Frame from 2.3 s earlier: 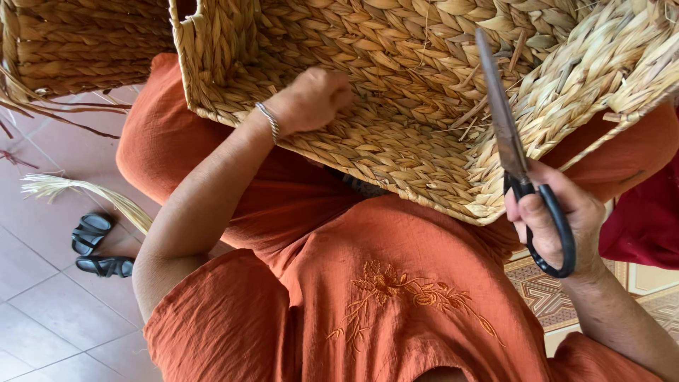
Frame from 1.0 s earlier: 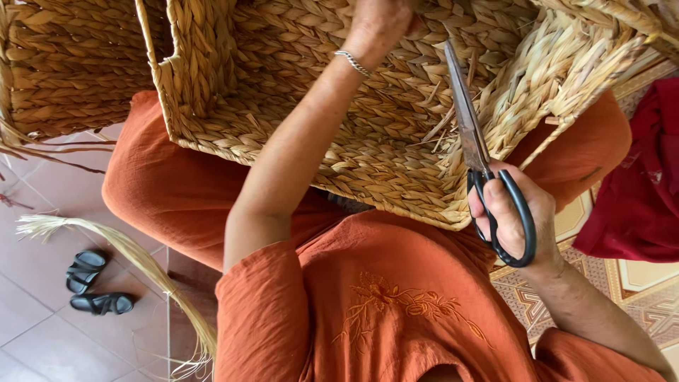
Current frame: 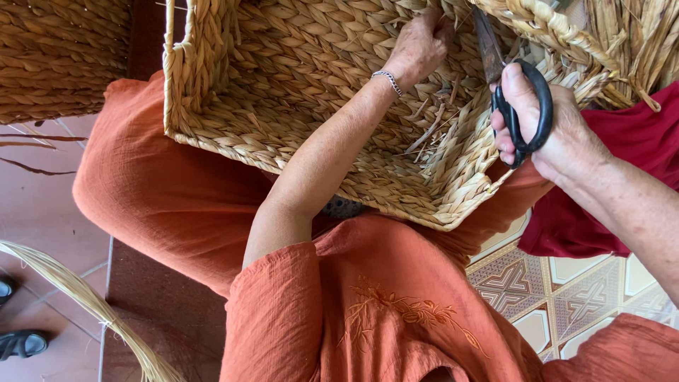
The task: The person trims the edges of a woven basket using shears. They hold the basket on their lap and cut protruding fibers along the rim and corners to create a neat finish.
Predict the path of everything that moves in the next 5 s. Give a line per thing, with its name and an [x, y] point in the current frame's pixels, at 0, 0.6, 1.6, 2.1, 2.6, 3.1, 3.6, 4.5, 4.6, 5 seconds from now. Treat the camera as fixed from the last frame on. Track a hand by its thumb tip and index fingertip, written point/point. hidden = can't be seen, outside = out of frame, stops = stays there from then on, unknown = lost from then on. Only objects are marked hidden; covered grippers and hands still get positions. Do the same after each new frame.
black-handled metal shears: [499, 81] [501, 92] [566, 152] [541, 160] [540, 163] [505, 209] [469, 162] [457, 157] [457, 157] [460, 162]
rectangular woven basket with handles: [355, 85] [355, 85] [382, 87] [380, 86] [391, 86] stops
left hand: [446, 28]/[442, 30] [444, 40]/[447, 41] [425, 122]/[412, 113] [424, 104]/[430, 86] [425, 83]/[423, 75] [441, 102]/[436, 91] [431, 101]/[431, 86] [439, 99]/[434, 89] [439, 98]/[433, 87] [432, 99]/[434, 86]
right hand: [512, 71]/[494, 101] [513, 79]/[487, 106] [542, 179]/[554, 159] [494, 173]/[538, 158] [497, 177]/[541, 159] [547, 240]/[479, 206] [500, 168]/[444, 167] [484, 164]/[435, 161] [481, 164]/[433, 162] [488, 171]/[436, 167]

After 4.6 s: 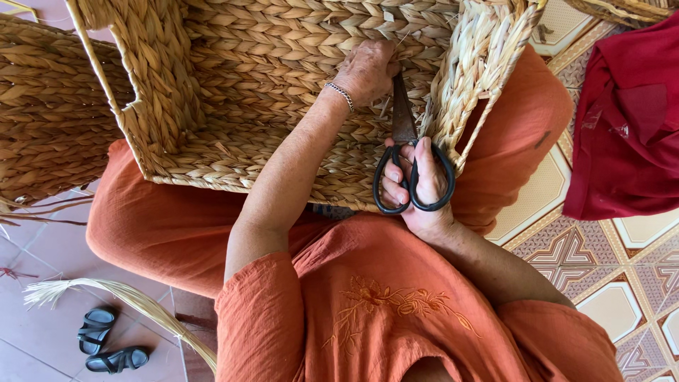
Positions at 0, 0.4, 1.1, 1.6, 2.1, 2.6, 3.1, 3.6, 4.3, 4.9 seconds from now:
black-handled metal shears: [405, 136] [405, 142] [405, 139] [406, 139] [403, 140] [393, 145] [388, 148] [384, 150] [379, 150] [384, 148]
left hand: [396, 67]/[388, 58] [390, 70]/[390, 56] [391, 66]/[385, 57] [388, 65]/[384, 58] [385, 61]/[382, 55] [265, 21]/[272, 8] [297, 38]/[285, 20] [281, 74]/[282, 74] [305, 104]/[308, 89] [295, 97]/[307, 89]
right hand: [430, 138]/[386, 146] [433, 145]/[385, 152] [433, 143]/[385, 149] [431, 144]/[385, 150] [425, 145]/[381, 148] [400, 159]/[376, 153] [397, 160]/[371, 154] [392, 171]/[368, 156] stops

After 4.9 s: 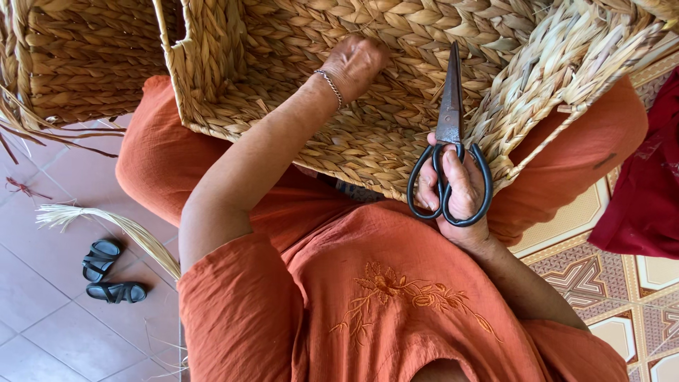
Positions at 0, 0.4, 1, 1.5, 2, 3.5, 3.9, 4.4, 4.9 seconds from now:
black-handled metal shears: [449, 134] [436, 135] [432, 161] [399, 154] [396, 153] [390, 150] [391, 156] [394, 159] [381, 164]
left hand: [351, 68]/[364, 63] [352, 97]/[330, 72] [338, 93]/[346, 87] [343, 92]/[350, 86] [346, 97]/[350, 92] [356, 103]/[358, 96] [358, 101]/[353, 94] [356, 92]/[348, 94] unknown
right hand: [452, 154]/[428, 139] [441, 156]/[418, 142] [424, 210]/[451, 152] [387, 191]/[427, 159] [383, 186]/[420, 158] [384, 180]/[410, 164] [385, 181]/[408, 167] [393, 186]/[409, 172] [382, 206]/[388, 152]

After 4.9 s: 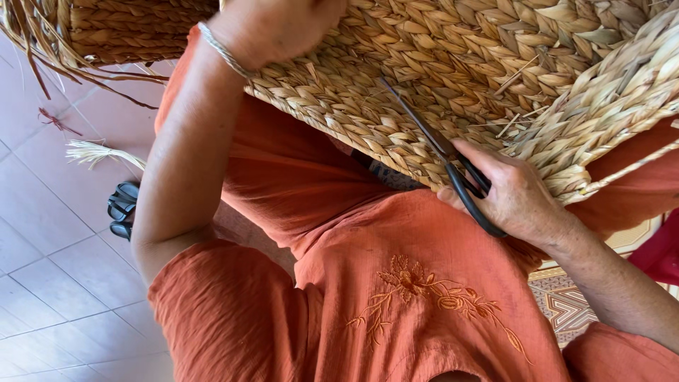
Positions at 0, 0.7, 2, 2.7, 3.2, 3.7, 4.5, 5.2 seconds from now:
black-handled metal shears: [446, 152] [438, 171] [417, 155] [387, 141] [392, 149] [419, 122] [523, 80] [469, 126]
rectangular woven basket with handles: [451, 58] [451, 58] [451, 58] [451, 58] [451, 58] [441, 61] [439, 46] [446, 55]
right hand: [440, 197]/[456, 140] [439, 223]/[450, 158] [416, 194]/[418, 136] [389, 182]/[393, 126] [396, 174]/[395, 131] [415, 154]/[429, 116] [518, 124]/[534, 74] [484, 161]/[479, 114]

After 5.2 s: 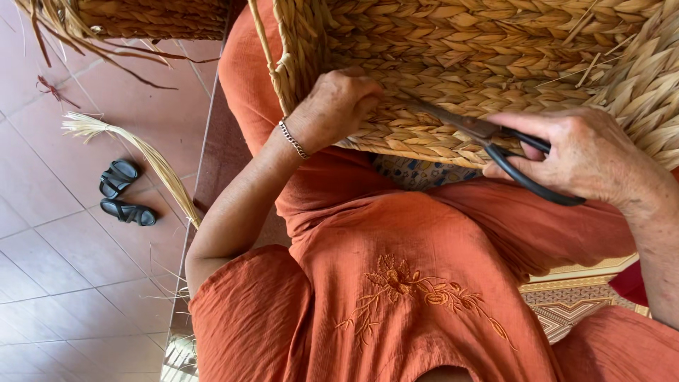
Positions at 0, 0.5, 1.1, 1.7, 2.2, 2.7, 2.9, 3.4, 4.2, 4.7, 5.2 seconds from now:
black-handled metal shears: [483, 133] [474, 144] [494, 136] [470, 154] [453, 152] [450, 148] [450, 151] [512, 112] [400, 124] [387, 128] [386, 128]
left hand: [378, 98]/[381, 92] [387, 100]/[389, 91] [341, 81]/[352, 81] [361, 112]/[374, 97] [365, 112]/[383, 99] [365, 111]/[385, 98] [364, 98]/[388, 84] [144, 21]/outside [328, 94]/[328, 88] [324, 87]/[333, 83] [319, 91]/[326, 85]
right hand: [496, 170]/[494, 120] [487, 190]/[485, 132] [505, 190]/[507, 126] [483, 208]/[477, 140] [473, 187]/[461, 135] [469, 185]/[460, 131] [472, 179]/[459, 140] [513, 158]/[521, 110] [408, 164]/[408, 113] [393, 163]/[402, 123] [390, 162]/[403, 126]

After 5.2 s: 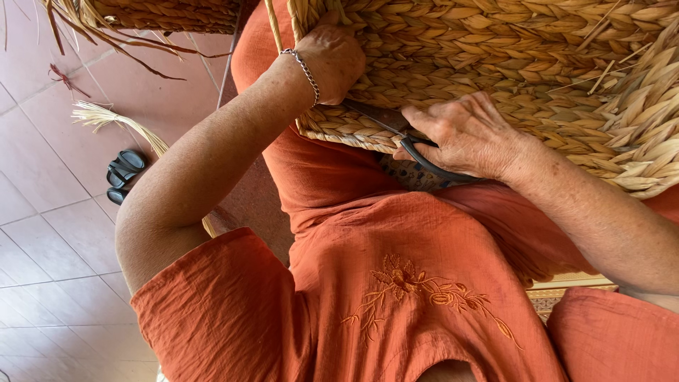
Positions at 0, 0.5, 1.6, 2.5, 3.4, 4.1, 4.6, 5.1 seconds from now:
black-handled metal shears: [398, 123] [412, 125] [388, 143] [377, 128] [358, 109] [379, 98] [362, 89] [361, 66]
rectangular woven basket with handles: [477, 62] [477, 62] [475, 69] [486, 59] [493, 49] stops
left hand: [332, 82]/[339, 77] [343, 59]/[359, 52] [302, 113]/[297, 71] [305, 45]/outside [313, 68]/outside [311, 71]/outside [310, 74]/outside [313, 76]/outside
right hand: [400, 158]/[416, 122] [419, 170]/[420, 112] [397, 180]/[396, 128] [418, 128]/[363, 143] [366, 121]/[345, 112] [387, 107]/[357, 106] [381, 83]/[346, 99] [366, 68]/[346, 90]

